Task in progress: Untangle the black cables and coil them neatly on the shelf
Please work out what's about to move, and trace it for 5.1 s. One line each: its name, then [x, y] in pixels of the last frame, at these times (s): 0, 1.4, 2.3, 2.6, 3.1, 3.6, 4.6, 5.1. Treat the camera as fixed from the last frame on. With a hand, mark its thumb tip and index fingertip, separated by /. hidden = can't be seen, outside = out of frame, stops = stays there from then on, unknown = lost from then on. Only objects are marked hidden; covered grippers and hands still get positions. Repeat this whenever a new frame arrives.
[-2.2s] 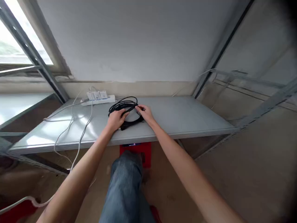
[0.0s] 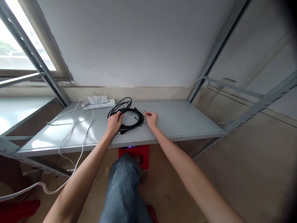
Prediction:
loose black cable: [121, 107] [98, 97] [103, 93] [106, 92] [117, 78] [122, 78] [102, 88] [113, 108]
black twist tie: [144, 111] [161, 114] [161, 114] [163, 113] hidden hidden [164, 113] [167, 115]
left hand: [123, 114]/[123, 117] [89, 95]/[92, 106] [91, 81]/[83, 92] [95, 79]/[86, 91] [101, 58]/[93, 77] [103, 55]/[99, 75] [86, 76]/[79, 87] [106, 100]/[97, 108]
right hand: [146, 113]/[146, 114] [161, 117]/[162, 118] [161, 117]/[162, 118] [162, 114]/[163, 117] [117, 118]/[121, 120] [113, 114]/[115, 116] [165, 114]/[166, 116] [169, 117]/[167, 119]

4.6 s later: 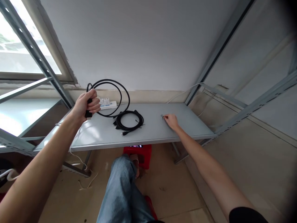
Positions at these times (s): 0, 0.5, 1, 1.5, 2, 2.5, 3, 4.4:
loose black cable: [109, 98] [117, 114] [106, 115] [107, 115] [119, 111] [113, 112] [111, 112] hidden
bundle of coiled black cables: [129, 121] [129, 121] [129, 120] [134, 116] [138, 110] stops
left hand: [96, 89]/[90, 98] [112, 107]/[104, 114] [101, 109]/[96, 118] [101, 110]/[97, 118] [110, 102]/[106, 111] [112, 100]/[104, 109] [105, 108]/[101, 109] unknown
right hand: [163, 117]/[163, 119] [167, 120]/[165, 121] [136, 124]/[132, 123] [139, 119]/[138, 119] [141, 100]/[135, 97] [116, 112]/[118, 111] [105, 100]/[112, 102] [148, 119]/[143, 115]

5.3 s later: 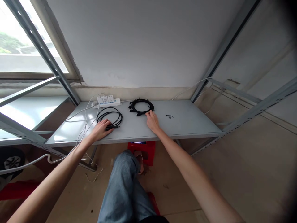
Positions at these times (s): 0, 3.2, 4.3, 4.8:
loose black cable: [110, 118] [114, 122] [115, 124] [113, 122]
left hand: [114, 129]/[113, 126] [107, 121]/[106, 119] [109, 118]/[110, 114] [118, 128]/[120, 123]
right hand: [150, 118]/[145, 116] [125, 118]/[126, 114] [149, 118]/[146, 117] [153, 118]/[150, 115]

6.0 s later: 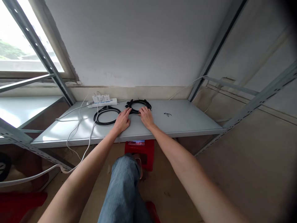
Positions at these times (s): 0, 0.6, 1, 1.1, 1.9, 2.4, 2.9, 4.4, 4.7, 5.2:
small coiled black cable: hidden hidden [132, 113] [132, 112] [128, 112] stops
left hand: [128, 120]/[132, 109] [127, 119]/[131, 106] [132, 118]/[134, 118] [132, 118]/[133, 119] [132, 120]/[133, 120] [130, 120]/[132, 121] [129, 120]/[132, 120] [133, 119]/[134, 118] stops
right hand: [139, 113]/[138, 114] [133, 113]/[133, 112] [134, 115]/[135, 116] [134, 114]/[137, 116] [133, 117]/[136, 118] [134, 116]/[137, 116] [133, 115]/[134, 116] [134, 114]/[135, 116] [135, 115]/[135, 116] [131, 117]/[134, 116]

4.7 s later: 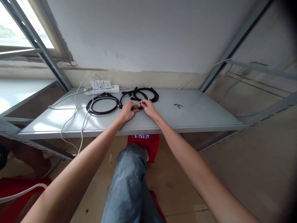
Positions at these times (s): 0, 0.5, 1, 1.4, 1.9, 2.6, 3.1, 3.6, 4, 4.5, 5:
right hand: [140, 104]/[140, 106] [136, 107]/[140, 106] [138, 106]/[138, 106] [138, 105]/[138, 106] [134, 105]/[138, 106] [138, 105]/[137, 108] [137, 104]/[137, 108] [134, 107]/[139, 106] [136, 107]/[139, 104] [134, 104]/[140, 106] [138, 104]/[137, 107]

